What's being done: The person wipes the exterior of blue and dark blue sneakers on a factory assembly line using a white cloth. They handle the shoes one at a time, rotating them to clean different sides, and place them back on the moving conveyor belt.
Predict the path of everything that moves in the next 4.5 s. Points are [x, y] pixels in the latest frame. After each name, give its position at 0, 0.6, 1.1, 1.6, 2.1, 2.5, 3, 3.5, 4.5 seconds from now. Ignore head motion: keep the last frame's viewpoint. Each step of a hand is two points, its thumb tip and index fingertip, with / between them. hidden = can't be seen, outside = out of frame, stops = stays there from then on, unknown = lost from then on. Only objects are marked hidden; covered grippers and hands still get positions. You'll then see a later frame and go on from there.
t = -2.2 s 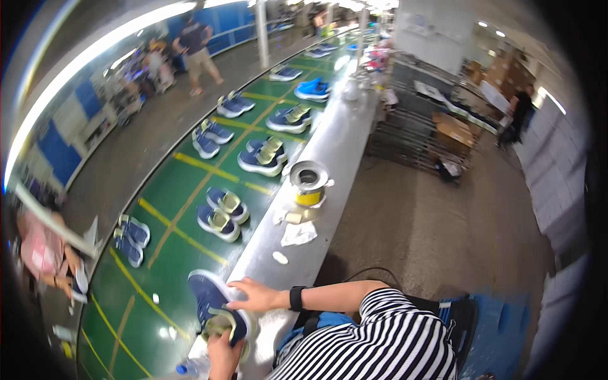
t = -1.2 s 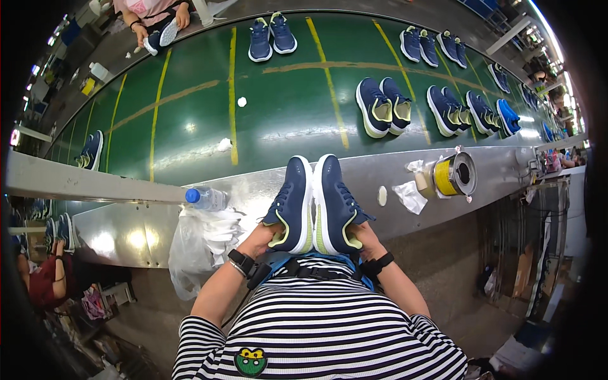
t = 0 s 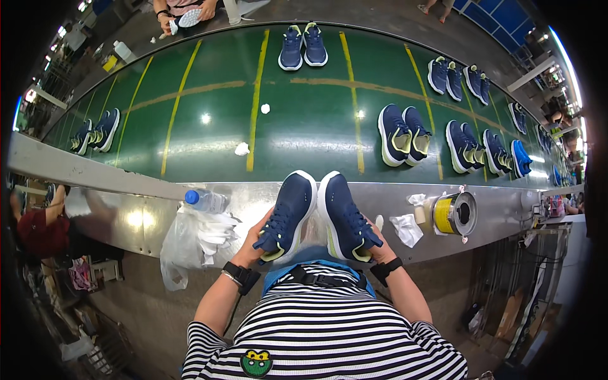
navy sneaker with lime lining: [288, 217] [283, 211] [291, 213] [287, 216] [276, 209] [282, 205] [274, 210] stops
navy sneaker with lime lining: [346, 217] [338, 211] [324, 208] [328, 211] [336, 209] [338, 209] [325, 210] [334, 208] [337, 204]
white wiping cloth: [407, 229] [407, 229] [407, 229] [407, 229] [407, 229] [407, 229] [413, 228] [452, 217] [355, 210]
left hand: [279, 235]/[275, 207] [272, 235]/[263, 204] [285, 227]/[272, 205] [272, 211]/[275, 209] [258, 207]/[266, 209] [284, 225]/[282, 214] [312, 248]/[307, 243] [327, 237]/[316, 244] [342, 239]/[330, 242]
right hand: [356, 229]/[352, 212] [352, 234]/[360, 205] [333, 224]/[347, 200] [341, 208]/[337, 200] [348, 206]/[343, 199] [375, 216]/[381, 211] [423, 226]/[425, 225] [454, 216]/[454, 214] [356, 211]/[357, 208]

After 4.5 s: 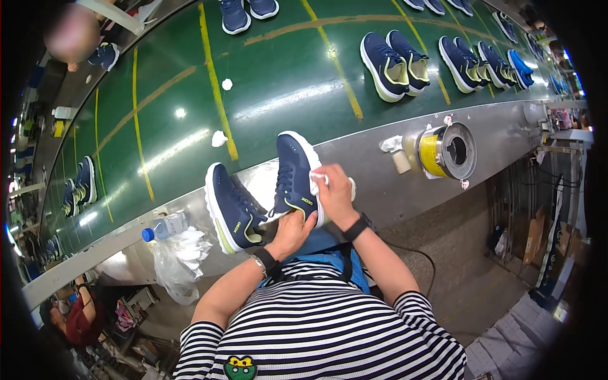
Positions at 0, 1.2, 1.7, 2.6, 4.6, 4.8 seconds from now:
navy sneaker with lime lining: [233, 208] [233, 208] [233, 208] [233, 208] [244, 129] [233, 123]
navy sneaker with lime lining: [297, 179] [300, 183] [298, 182] [285, 189] [314, 119] [324, 111]
white wiping cloth: [316, 182] [296, 138] [322, 196] [367, 174] [373, 178] [373, 178]
left hand: [315, 216]/[305, 221] [315, 221]/[306, 224] [313, 218]/[302, 224] [292, 226]/[284, 215] [228, 136]/[249, 129] [216, 138]/[226, 135]
right hand: [318, 182]/[319, 178] [300, 139]/[300, 136] [322, 200]/[319, 195] [368, 177]/[374, 157] [338, 115]/[316, 112] [351, 107]/[329, 102]

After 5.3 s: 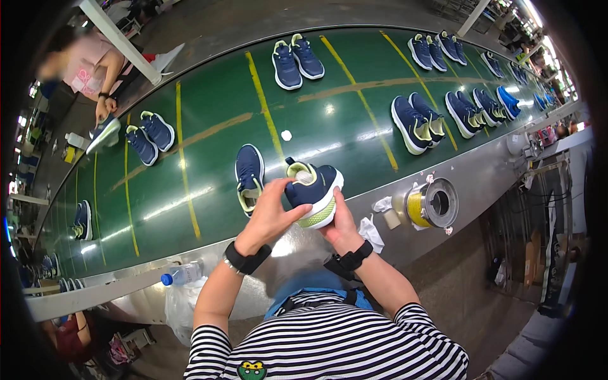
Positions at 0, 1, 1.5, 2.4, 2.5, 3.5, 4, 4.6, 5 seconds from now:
navy sneaker with lime lining: [314, 193] [275, 251] [270, 247] [271, 248] [272, 248] [271, 248] [271, 248] [269, 254] [292, 243]
white wiping cloth: [371, 234] [363, 227] [322, 275] [308, 277] [307, 278] [304, 276] [307, 278] [305, 269] [334, 293]
left hand: [301, 206]/[291, 182] [293, 276]/[283, 269] [293, 273]/[289, 268] [291, 271]/[287, 267] [291, 271]/[286, 267] [290, 271]/[286, 269] [291, 271]/[287, 269] [262, 260]/[269, 253] [293, 259]/[296, 242]
right hand: [338, 187]/[319, 184] [362, 229]/[365, 224] [317, 273]/[315, 269] [297, 270]/[298, 268] [297, 270]/[297, 269] [297, 269]/[298, 269] [303, 269]/[305, 268] [307, 261]/[307, 257] [338, 274]/[338, 269]

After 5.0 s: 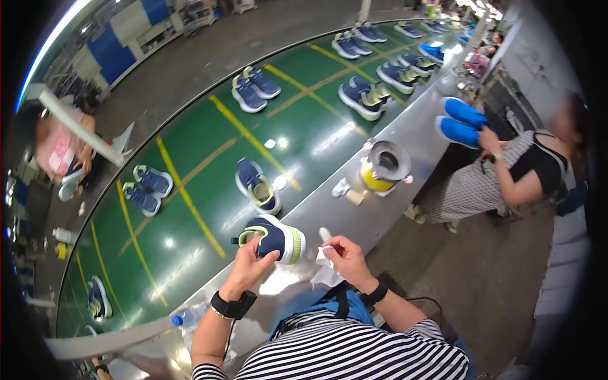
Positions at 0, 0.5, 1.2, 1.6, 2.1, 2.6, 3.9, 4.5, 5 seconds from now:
navy sneaker with lime lining: [272, 239] [285, 156] [217, 201] [238, 193] [236, 188] [253, 183] stops
white wiping cloth: [326, 268] [358, 218] [358, 230] stops
small crumpled white wad: [280, 182] [281, 169] [281, 154] [278, 145] [405, 219] [401, 251] [418, 226] hidden hidden
left hand: [278, 252]/[276, 239] [291, 178]/[286, 167] [231, 231]/[226, 217] [248, 223]/[247, 209] [269, 218]/[267, 195] [266, 150]/[267, 140] [392, 254]/[401, 237] [355, 281]/[352, 266] [305, 343]/[295, 331]
right hand: [324, 252]/[322, 248] [353, 224]/[355, 208] [287, 165]/[288, 162] [283, 154]/[284, 153] [407, 233]/[409, 230] [399, 259]/[400, 257] [408, 229]/[409, 227] [383, 271]/[384, 275] [282, 221]/[282, 216]

